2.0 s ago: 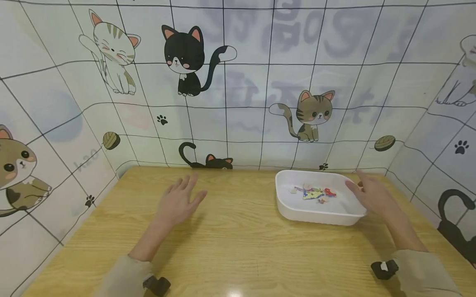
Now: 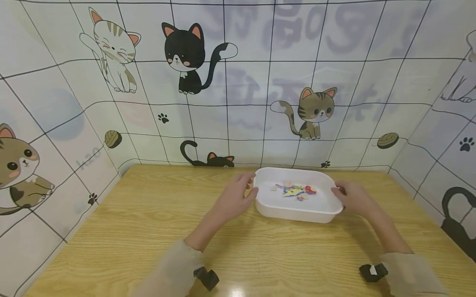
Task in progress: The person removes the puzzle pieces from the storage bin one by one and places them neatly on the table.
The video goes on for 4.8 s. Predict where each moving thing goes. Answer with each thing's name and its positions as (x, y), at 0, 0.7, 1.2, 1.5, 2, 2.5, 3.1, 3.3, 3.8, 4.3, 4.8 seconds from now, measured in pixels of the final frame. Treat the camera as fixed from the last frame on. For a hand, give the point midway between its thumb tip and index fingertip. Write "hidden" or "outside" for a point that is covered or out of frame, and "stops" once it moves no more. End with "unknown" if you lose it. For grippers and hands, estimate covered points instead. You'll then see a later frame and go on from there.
white plastic storage bin: (298, 195) (291, 197) (288, 198) (286, 202) (286, 202) (287, 201) (286, 201) (286, 201) (287, 200) stops
large yellow and blue puzzle piece: (292, 191) (292, 191) (292, 191) (292, 191) (279, 195) (283, 197) (283, 197) (283, 193) (274, 185) (254, 179) (238, 180)
left hand: (259, 182) (277, 183) (282, 191) (280, 194) (277, 199) (279, 198) (282, 193) (281, 190) (272, 181) (252, 176) (235, 177)
right hand: (336, 189) (327, 190) (325, 193) (322, 195) (322, 195) (322, 195) (321, 194) (321, 193) (322, 192) stops

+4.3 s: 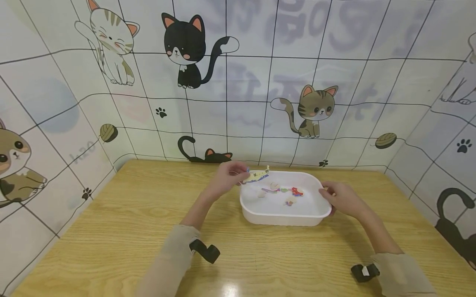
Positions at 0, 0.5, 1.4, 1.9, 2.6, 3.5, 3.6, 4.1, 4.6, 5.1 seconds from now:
large yellow and blue puzzle piece: (255, 177) (238, 177) (224, 187) stops
left hand: (251, 174) (234, 174) (220, 182) (220, 183) (220, 178) (253, 176) (257, 178) (277, 187) (288, 191) (294, 196)

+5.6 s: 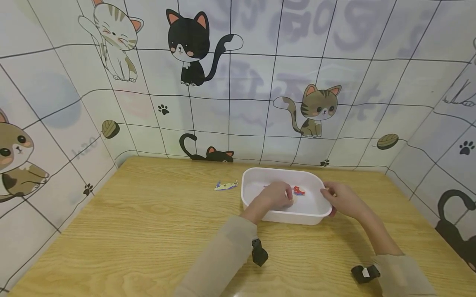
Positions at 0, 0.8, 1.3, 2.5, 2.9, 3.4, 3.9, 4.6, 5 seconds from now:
tiny purple puzzle piece: (290, 200) (296, 195) (288, 189) (242, 173) (223, 175) (211, 183) stops
left hand: (293, 202) (298, 195) (289, 188) (242, 173) (225, 174) (212, 181) (210, 183) (213, 177) (225, 171)

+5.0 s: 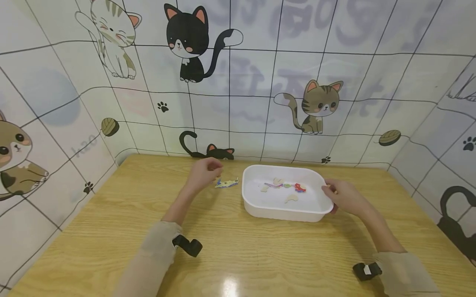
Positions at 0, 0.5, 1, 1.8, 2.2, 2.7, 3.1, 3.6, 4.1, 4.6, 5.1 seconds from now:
small yellow puzzle piece: (292, 198) (292, 198) (292, 198) (292, 198) (292, 198) (293, 198) (295, 198) (296, 195) (297, 193) (296, 189) (286, 184)
left hand: (226, 168) (247, 170) (269, 177) (289, 189) (296, 192) (295, 198) (295, 198) (302, 193) (301, 192) (297, 190) (285, 183)

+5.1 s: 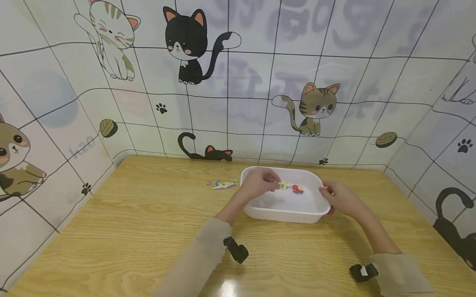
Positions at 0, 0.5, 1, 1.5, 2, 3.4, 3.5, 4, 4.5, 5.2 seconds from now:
small yellow puzzle piece: (283, 186) (274, 182) (256, 176) (235, 174) (212, 176) (200, 182) stops
left hand: (283, 185) (273, 181) (254, 175) (233, 173) (210, 175) (196, 180) (196, 180) (199, 175) (219, 172) (255, 177)

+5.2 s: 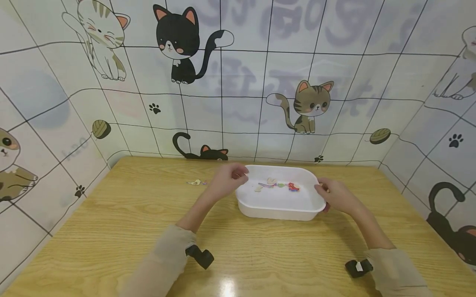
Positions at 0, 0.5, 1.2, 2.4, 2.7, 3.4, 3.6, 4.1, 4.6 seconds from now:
small beige and pink puzzle piece: (258, 189) (258, 189) hidden (268, 190) (271, 187) (272, 182) (272, 180) (268, 176) (254, 172)
left hand: (250, 176) (263, 180) (266, 183) (271, 191) (274, 187) (273, 180) (273, 179) (269, 176) (254, 171)

